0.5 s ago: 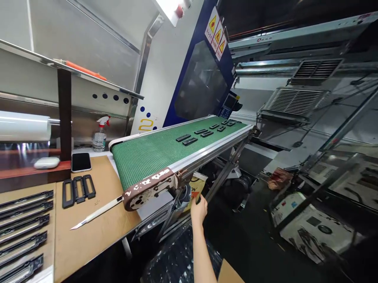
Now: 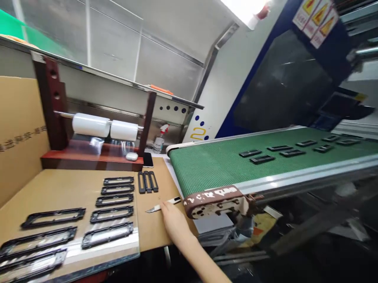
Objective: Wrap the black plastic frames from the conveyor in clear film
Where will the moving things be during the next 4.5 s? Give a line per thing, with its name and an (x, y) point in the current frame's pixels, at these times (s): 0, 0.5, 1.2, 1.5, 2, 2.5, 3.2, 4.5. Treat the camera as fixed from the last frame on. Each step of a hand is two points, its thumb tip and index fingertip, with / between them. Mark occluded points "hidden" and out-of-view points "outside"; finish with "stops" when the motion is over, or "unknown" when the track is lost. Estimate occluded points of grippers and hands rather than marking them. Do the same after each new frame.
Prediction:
silver craft knife: (164, 205) (132, 198) (107, 213) (94, 221) (70, 236) hidden hidden (76, 220)
right hand: (167, 209)/(160, 206) (138, 202)/(132, 198) (29, 278)/(21, 245) outside/(42, 241) (89, 229)/(80, 229) (78, 218)/(63, 215) (60, 224)/(48, 220) (92, 217)/(81, 216)

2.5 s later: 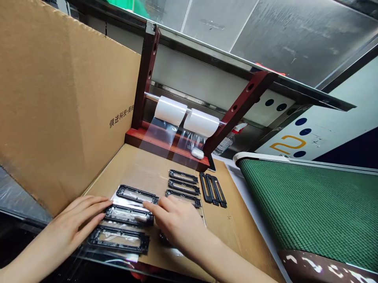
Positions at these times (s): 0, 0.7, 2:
right hand: (157, 212)/(146, 203) (141, 208)/(133, 199) (165, 214)/(156, 206)

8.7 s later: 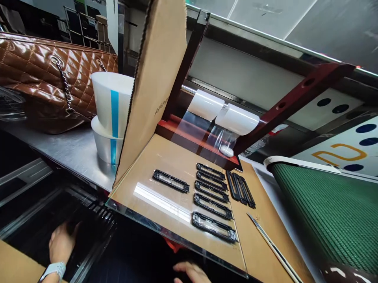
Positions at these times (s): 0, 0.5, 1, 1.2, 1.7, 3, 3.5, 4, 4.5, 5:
silver craft knife: (273, 248) (273, 248) (273, 248) (273, 248) (273, 248) (273, 248) (273, 248) (260, 235) (206, 213) (226, 224)
black plastic frame: (171, 182) (171, 182) (165, 178) (164, 175) (164, 174) (158, 215) (174, 220) stops
left hand: (79, 221)/(73, 218) (91, 223)/(82, 214) unknown

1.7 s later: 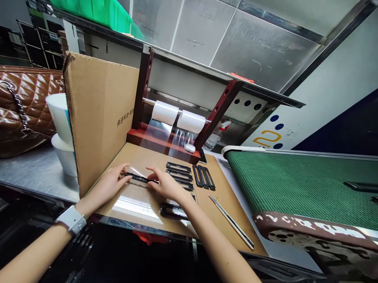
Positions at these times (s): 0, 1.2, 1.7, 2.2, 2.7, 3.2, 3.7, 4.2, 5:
silver craft knife: (232, 222) (232, 222) (232, 222) (216, 209) (173, 203) (191, 207) (217, 206) (209, 200) (198, 191)
black plastic frame: (139, 178) (126, 211) (136, 208) stops
left hand: (131, 174)/(130, 165) (133, 229)/(137, 217) (161, 206)/(159, 200) (164, 201)/(164, 190) (162, 204)/(165, 189) (162, 204)/(165, 189) (164, 198)/(166, 186) (164, 188)/(167, 181) (164, 188)/(166, 181)
right hand: (149, 183)/(144, 168) (198, 222)/(192, 206) (203, 217)/(200, 204) (218, 212)/(211, 204) (180, 203)/(173, 198) (199, 207)/(191, 203) (226, 206)/(216, 203) (180, 187)/(172, 184) (208, 193)/(200, 190)

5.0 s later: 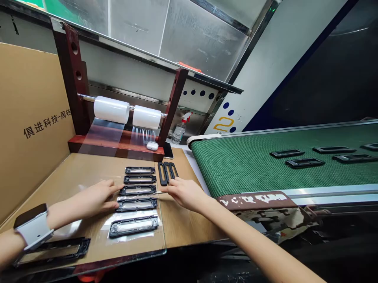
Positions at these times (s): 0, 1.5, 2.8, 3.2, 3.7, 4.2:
silver craft knife: (159, 193) (150, 182) hidden hidden (152, 170) (162, 170)
left hand: (118, 201)/(125, 189) (121, 188)/(124, 178) (126, 177)/(130, 168) stops
right hand: (168, 192)/(162, 190) (158, 181)/(152, 180) (142, 170)/(137, 170) (144, 171)/(138, 171) (158, 170)/(153, 170) (170, 169)/(164, 170)

